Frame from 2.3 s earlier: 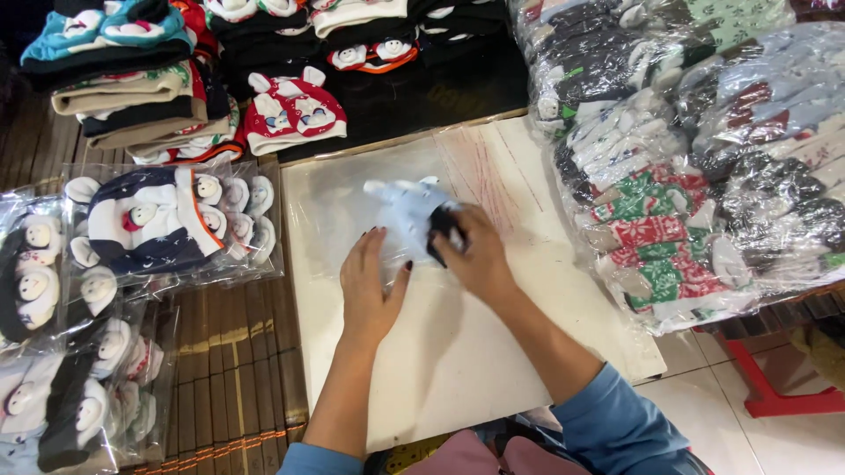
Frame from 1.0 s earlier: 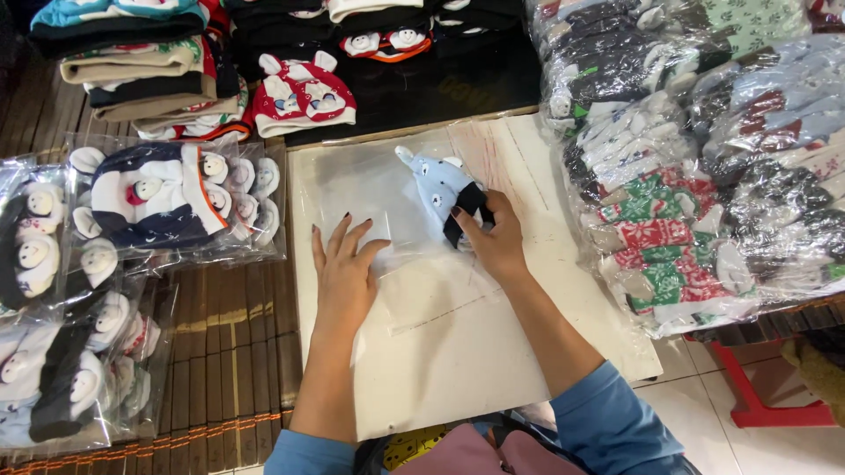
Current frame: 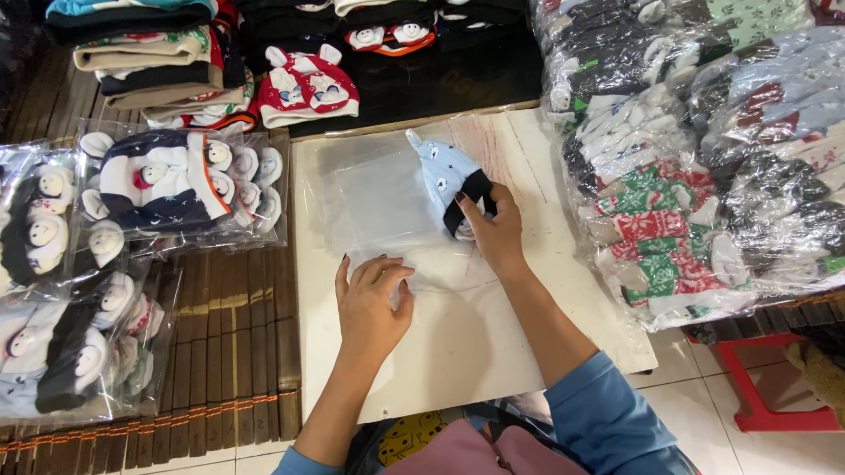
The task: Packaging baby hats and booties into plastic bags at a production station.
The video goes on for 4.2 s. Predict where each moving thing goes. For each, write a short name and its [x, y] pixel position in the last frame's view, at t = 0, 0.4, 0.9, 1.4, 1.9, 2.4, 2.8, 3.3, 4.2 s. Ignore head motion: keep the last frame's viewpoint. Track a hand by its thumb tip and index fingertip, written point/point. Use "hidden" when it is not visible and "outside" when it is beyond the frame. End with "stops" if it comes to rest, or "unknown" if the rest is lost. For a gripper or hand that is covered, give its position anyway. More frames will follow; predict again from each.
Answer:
light blue baby hat and booties set: [456, 185] [455, 183] [453, 184] [451, 186] [451, 190] [473, 192] [464, 365] [483, 362] [537, 314]
clear plastic bag: [403, 231] [404, 227] [400, 223] [400, 223] [399, 225] [399, 224] [388, 243] [382, 243] [498, 224]
left hand: [403, 286]/[411, 274] [410, 280]/[410, 273] [398, 275]/[400, 270] [396, 276]/[398, 268] [395, 275]/[392, 261] [396, 273]/[389, 261] [386, 277]/[384, 260] [412, 254]/[419, 244] [467, 246]/[475, 244]
right hand: [463, 196]/[476, 187] [463, 197]/[476, 186] [463, 198]/[476, 189] [462, 200]/[476, 190] [462, 203]/[474, 192] [493, 224]/[501, 199] [518, 396]/[501, 367] [533, 393]/[519, 361] [581, 361]/[577, 330]

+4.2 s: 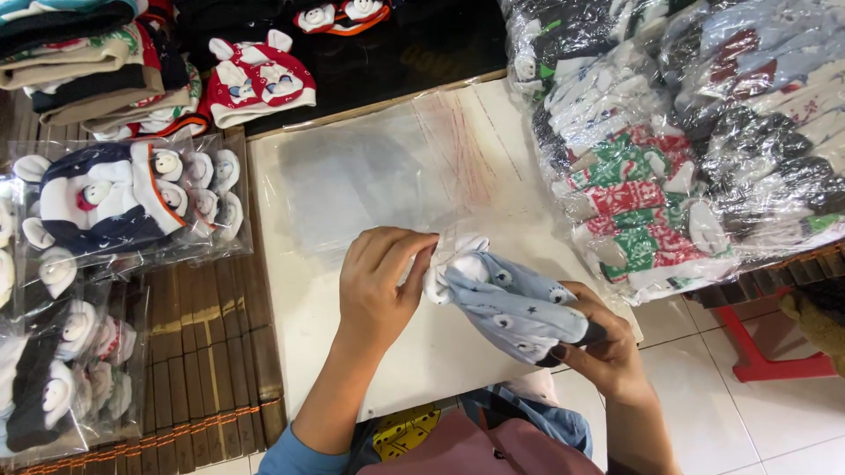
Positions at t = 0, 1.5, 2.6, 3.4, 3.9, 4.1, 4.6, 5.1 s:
light blue baby hat and booties set: [512, 303] [469, 256] [414, 267] [417, 259] [398, 224] [391, 214] [398, 217] [398, 215]
clear plastic bag: [456, 218] [451, 226] [401, 240] [407, 242] [401, 241] [395, 234] [401, 236] [403, 235]
left hand: [426, 244]/[432, 241] [478, 334]/[488, 319] [414, 321]/[351, 271] [405, 330]/[349, 266] [414, 313]/[349, 266] [413, 316]/[346, 266] [413, 322]/[349, 264] [413, 308]/[352, 264]
right hand: [559, 349]/[554, 316] [493, 318]/[498, 284] [423, 321]/[428, 280] [427, 321]/[396, 283] [381, 279]/[377, 238] [390, 252]/[366, 228] [402, 268]/[378, 233] [393, 266]/[375, 227]

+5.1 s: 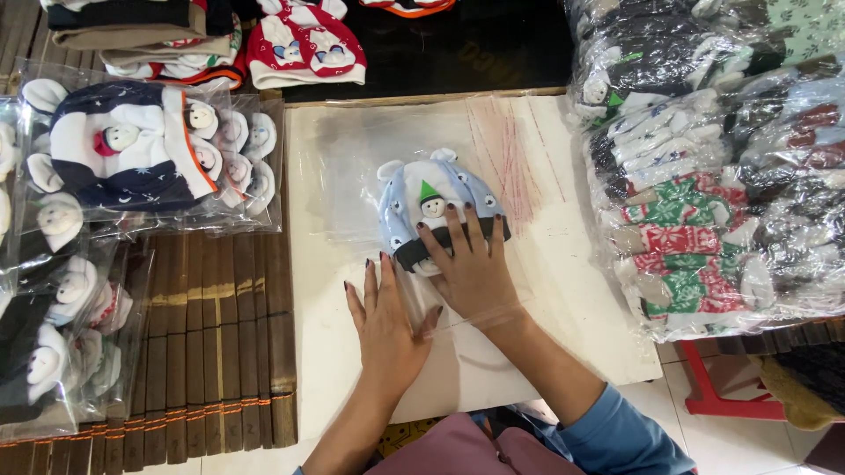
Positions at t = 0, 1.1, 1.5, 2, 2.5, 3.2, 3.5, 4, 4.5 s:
left hand: [437, 311]/[382, 256] [410, 309]/[380, 267] [412, 310]/[377, 267] [392, 331]/[363, 281] [446, 210]/[429, 169] [431, 221]/[405, 183] [434, 223]/[407, 185] [399, 290]/[364, 231] [364, 297]/[367, 288]
right hand: [423, 264]/[415, 221] [409, 279]/[412, 226] [404, 262]/[417, 212] [464, 386]/[450, 326] [467, 206]/[467, 160] [435, 219]/[445, 178] [437, 220]/[443, 181] [478, 271]/[500, 204] [518, 268]/[512, 268]

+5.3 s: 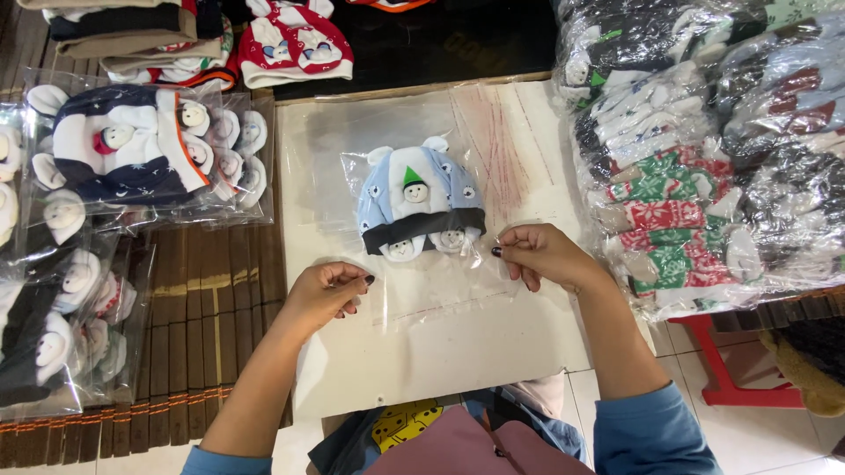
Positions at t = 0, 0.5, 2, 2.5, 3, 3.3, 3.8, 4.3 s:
light blue baby hat and booties set: [419, 199] [419, 180] [415, 201] stops
clear plastic bag: [424, 224] [421, 188] [415, 204] stops
left hand: [366, 284]/[367, 279] [349, 239]/[349, 228] [415, 221]/[400, 178] [414, 221]/[399, 178] [413, 220]/[400, 180] [413, 219]/[401, 178] [332, 216]/[322, 239] [371, 215]/[378, 229]
right hand: [502, 255]/[499, 253] [512, 215]/[508, 206] [419, 206]/[415, 166] [417, 204]/[413, 167] [417, 204]/[413, 168] [418, 204]/[414, 167] [393, 263]/[389, 213] [396, 258]/[392, 218]

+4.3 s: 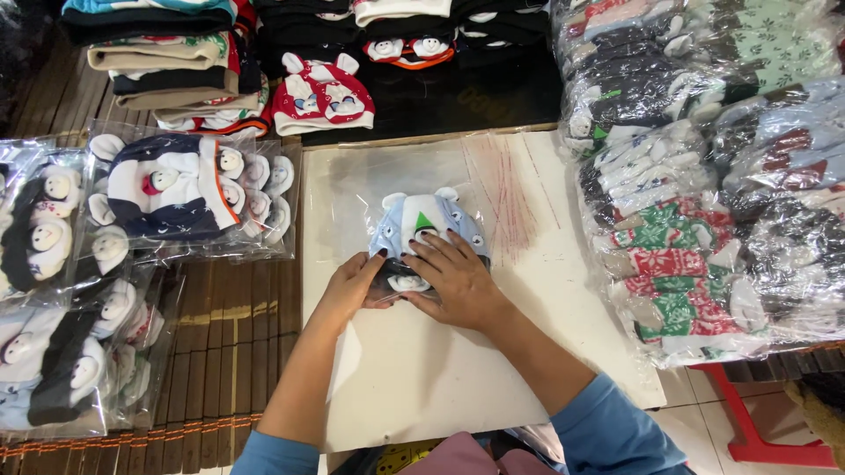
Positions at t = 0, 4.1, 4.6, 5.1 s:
light blue baby hat and booties set: [426, 241] hidden hidden [59, 363]
clear plastic bag: [426, 244] hidden hidden [62, 364]
right hand: [404, 294]/[401, 257] [452, 244]/[448, 239] stops

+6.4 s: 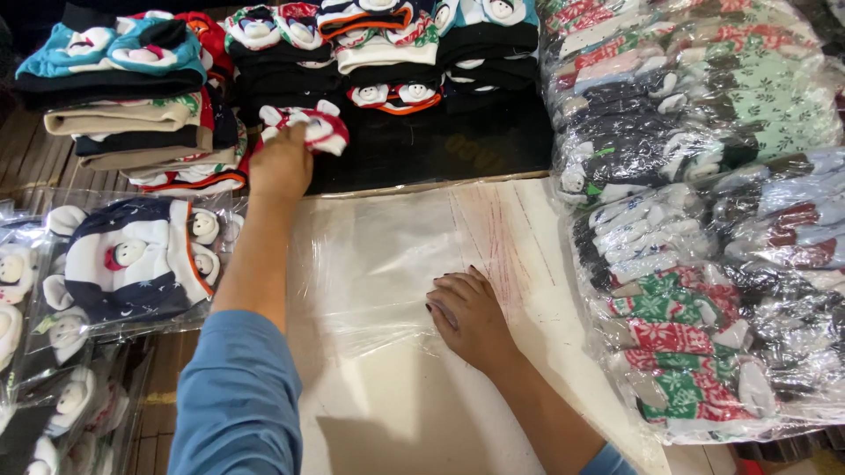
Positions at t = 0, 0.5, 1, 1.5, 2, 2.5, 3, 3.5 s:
red baby hat and booties set: [304, 129] [403, 242] [396, 268] [397, 267] [397, 264] [400, 275] [406, 282] [400, 287]
left hand: [305, 155]/[300, 131] [396, 248]/[404, 230] [360, 324]/[346, 290] [361, 318]/[351, 301] [359, 317]/[349, 307] [352, 324]/[347, 304] [362, 336]/[354, 290] [379, 333]/[382, 303]
right hand: [431, 308]/[429, 299] [427, 306]/[427, 299] [437, 308]/[438, 298] [449, 305]/[464, 288] [452, 301]/[459, 286] [467, 305]/[463, 295] [472, 307]/[469, 298] [421, 331]/[421, 298]

